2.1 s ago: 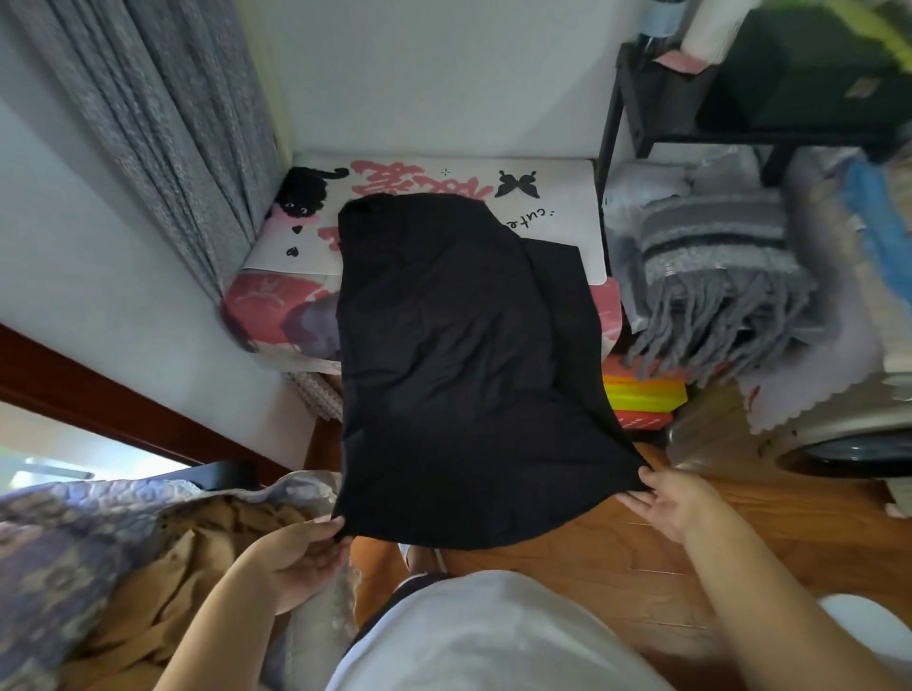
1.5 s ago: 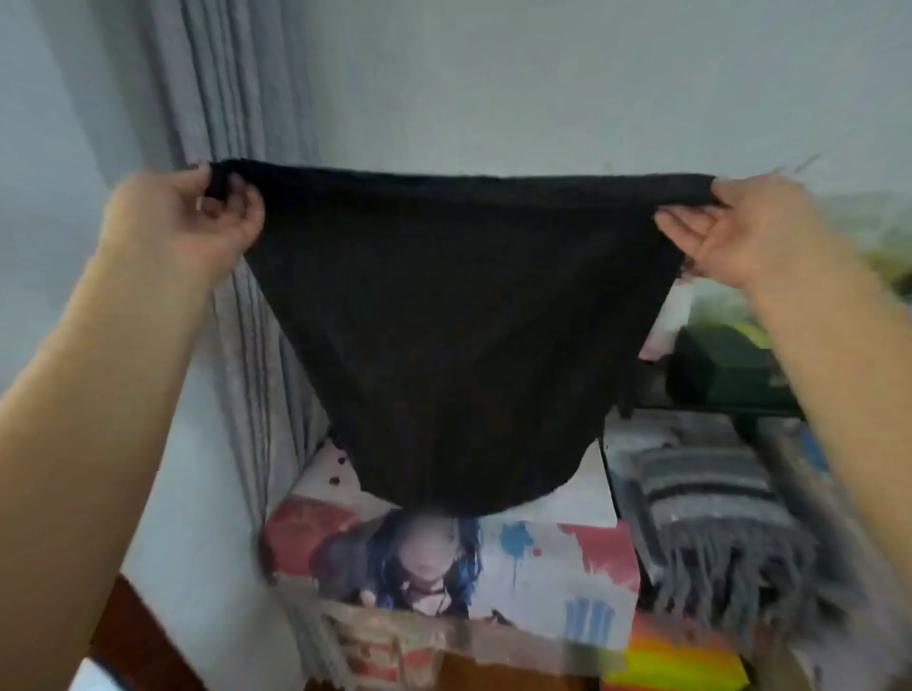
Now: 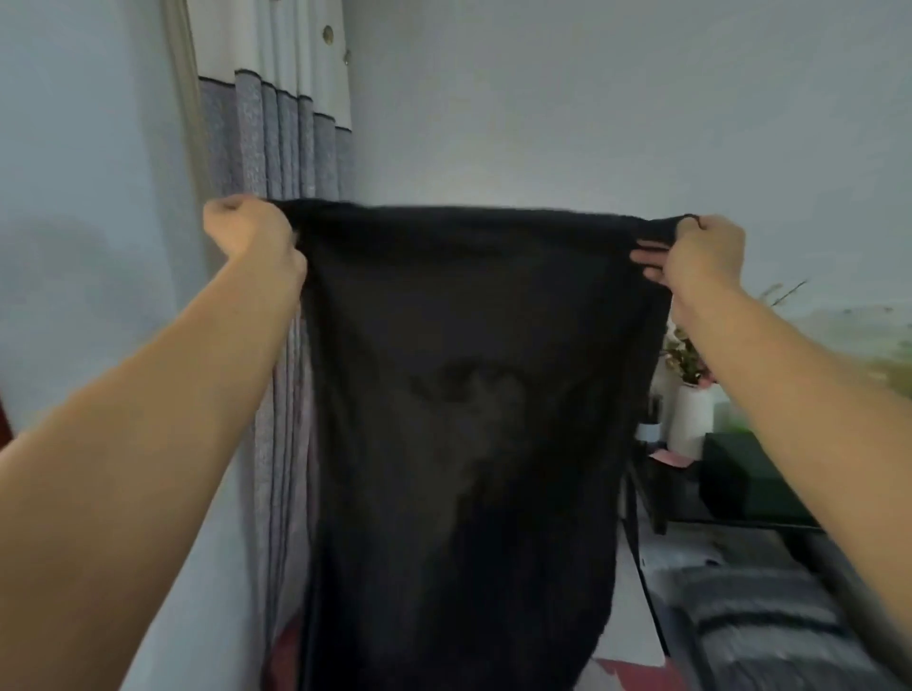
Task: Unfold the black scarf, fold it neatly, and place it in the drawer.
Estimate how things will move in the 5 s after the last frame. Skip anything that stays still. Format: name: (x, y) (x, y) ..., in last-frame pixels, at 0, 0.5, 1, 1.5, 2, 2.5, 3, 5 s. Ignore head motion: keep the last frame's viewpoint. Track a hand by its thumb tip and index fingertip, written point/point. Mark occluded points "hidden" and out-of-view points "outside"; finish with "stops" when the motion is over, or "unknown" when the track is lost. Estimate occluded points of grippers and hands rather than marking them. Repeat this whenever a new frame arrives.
black scarf: (470, 449) (467, 444) (464, 430) (473, 561) (487, 655) (469, 392) (484, 312) (459, 650)
left hand: (248, 212)/(249, 200) (309, 271)/(316, 264) (368, 285)/(368, 279) (340, 635)/(344, 636) outside (321, 253)/(333, 231) (333, 174)/(330, 125) (251, 628)/(258, 624)
right hand: (693, 232)/(670, 228) (606, 272)/(593, 270) (578, 293)/(569, 286) (615, 632)/(612, 629) outside (645, 247)/(649, 224) (684, 129)/(667, 117) outside

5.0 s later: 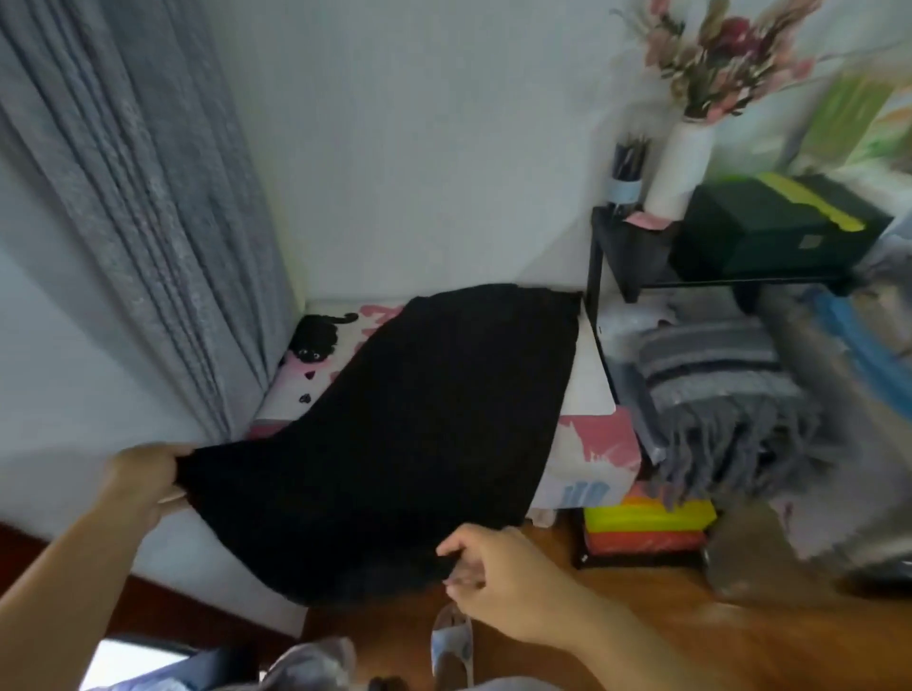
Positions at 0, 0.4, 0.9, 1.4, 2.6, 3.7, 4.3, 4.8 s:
black scarf: (428, 435) (426, 465) (442, 381) outside (387, 150) (422, 374) (404, 307) (425, 351)
left hand: (188, 454)/(194, 450) (174, 555)/(201, 526) (187, 373)/(201, 353) unknown
right hand: (448, 586)/(433, 564) (481, 651)/(495, 649) (534, 329)/(538, 310) unknown

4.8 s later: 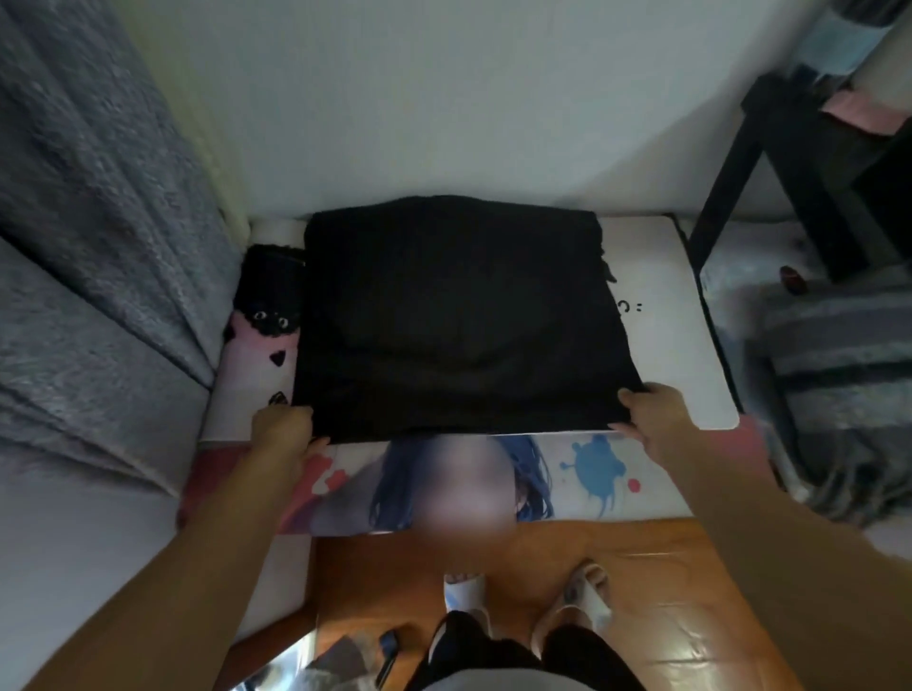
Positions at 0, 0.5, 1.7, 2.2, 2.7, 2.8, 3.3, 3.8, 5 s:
black scarf: (459, 322) (457, 323) (471, 392) (671, 443) (668, 482) (668, 442) outside (543, 554) (487, 360)
left hand: (311, 413)/(302, 408) (306, 414)/(274, 412) (297, 550)/(307, 531) outside unknown
right hand: (618, 394)/(620, 392) (628, 397)/(646, 401) (665, 517)/(661, 510) unknown

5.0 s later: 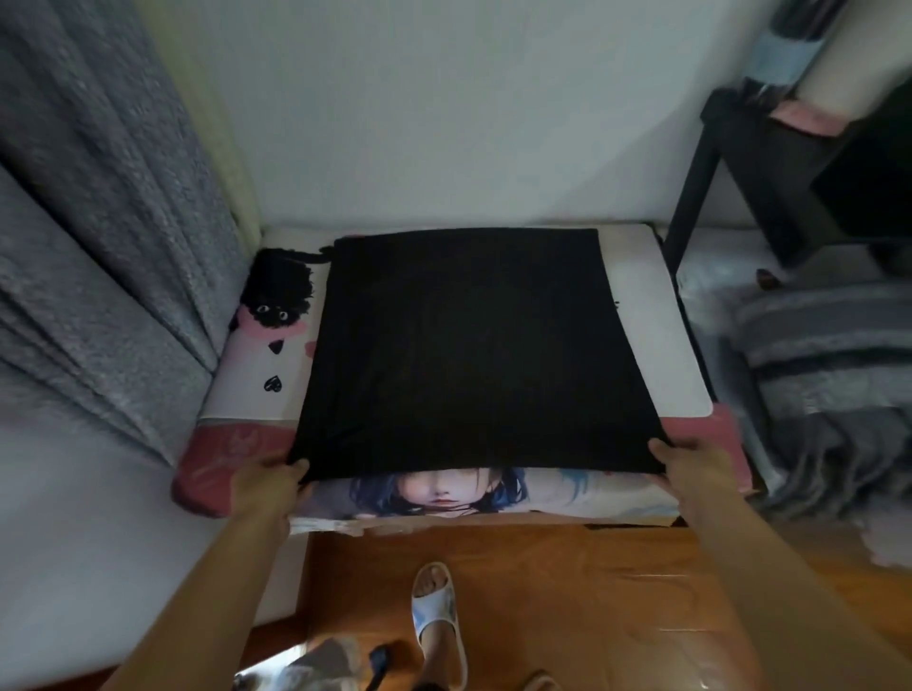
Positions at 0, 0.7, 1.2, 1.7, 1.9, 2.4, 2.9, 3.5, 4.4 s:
black scarf: (473, 352) (476, 383) (476, 383) (476, 383) (476, 383) (476, 383) (474, 387) (474, 392) (488, 360)
left hand: (304, 468)/(307, 474) (429, 340)/(411, 310) (398, 286)/(381, 265) (467, 300)/(460, 272) (469, 300)/(458, 272) (330, 489)/(350, 500) (325, 511)/(320, 503) (277, 430)/(280, 422) (347, 291)/(326, 287)
right hand: (650, 446)/(656, 453) (508, 327)/(520, 295) (543, 275)/(553, 248) (557, 262)/(566, 239) (550, 307)/(556, 278) (627, 483)/(608, 480) (637, 489)/(640, 485) (694, 417)/(696, 415) (622, 293)/(621, 292)

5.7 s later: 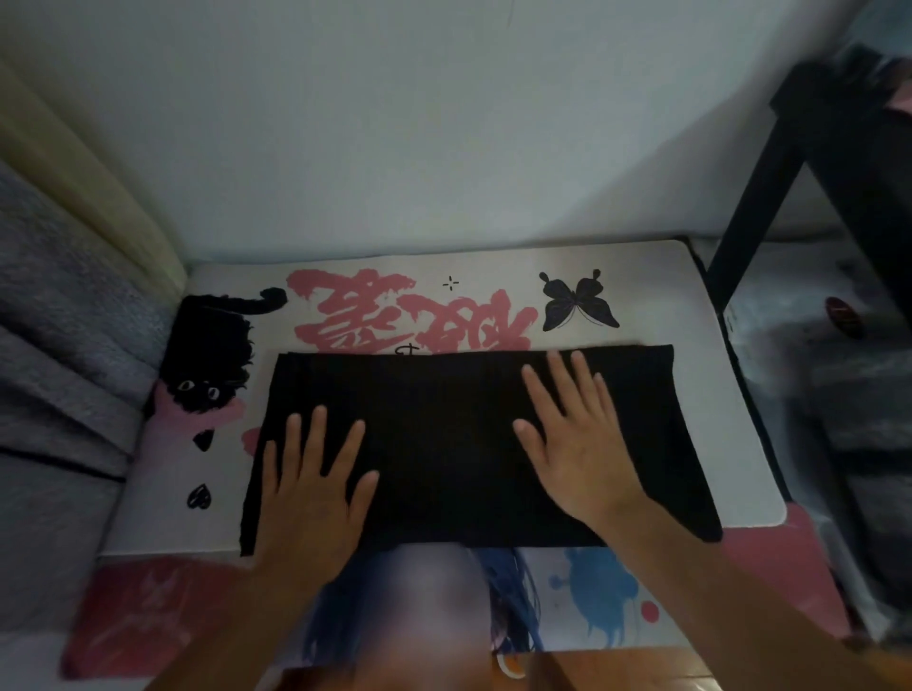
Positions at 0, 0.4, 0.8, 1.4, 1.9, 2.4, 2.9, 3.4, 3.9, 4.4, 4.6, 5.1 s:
black scarf: (470, 447) (470, 447) (470, 447) (507, 460) (565, 454) (596, 446) (582, 449) (575, 455) (515, 522) outside outside outside
left hand: (364, 471)/(348, 424) (319, 466)/(277, 426) (325, 461)/(270, 420) (387, 449)/(386, 385) (534, 569)/(512, 474) (560, 463)/(539, 396) (575, 420)/(555, 372) (488, 481)/(476, 477) (476, 586)/(458, 593) outside outside outside
right hand: (523, 420)/(534, 368) (555, 396)/(574, 354) (420, 456)/(430, 403) (446, 388)/(456, 365) (624, 434)/(626, 367) (687, 435)/(719, 396) (610, 399)/(606, 358) (607, 399)/(623, 379) (616, 525)/(618, 536) outside outside outside

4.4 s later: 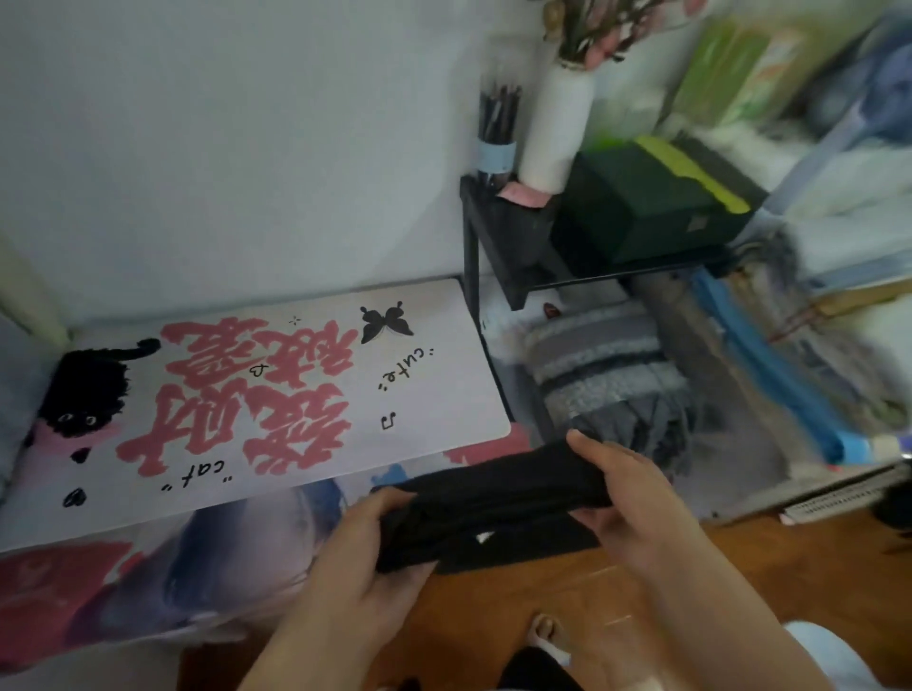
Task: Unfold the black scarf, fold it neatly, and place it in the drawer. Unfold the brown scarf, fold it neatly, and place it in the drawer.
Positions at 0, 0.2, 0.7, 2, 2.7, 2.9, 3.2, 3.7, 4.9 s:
black scarf: (492, 502) (606, 380) (633, 355) (667, 357) hidden hidden hidden hidden hidden
left hand: (427, 494)/(430, 479) (534, 383)/(534, 372) (591, 398)/(579, 389) (586, 422)/(575, 419) outside outside outside outside unknown
right hand: (561, 436)/(562, 447) (677, 342)/(674, 347) (684, 376)/(680, 376) (632, 409)/(624, 380) outside outside outside outside outside

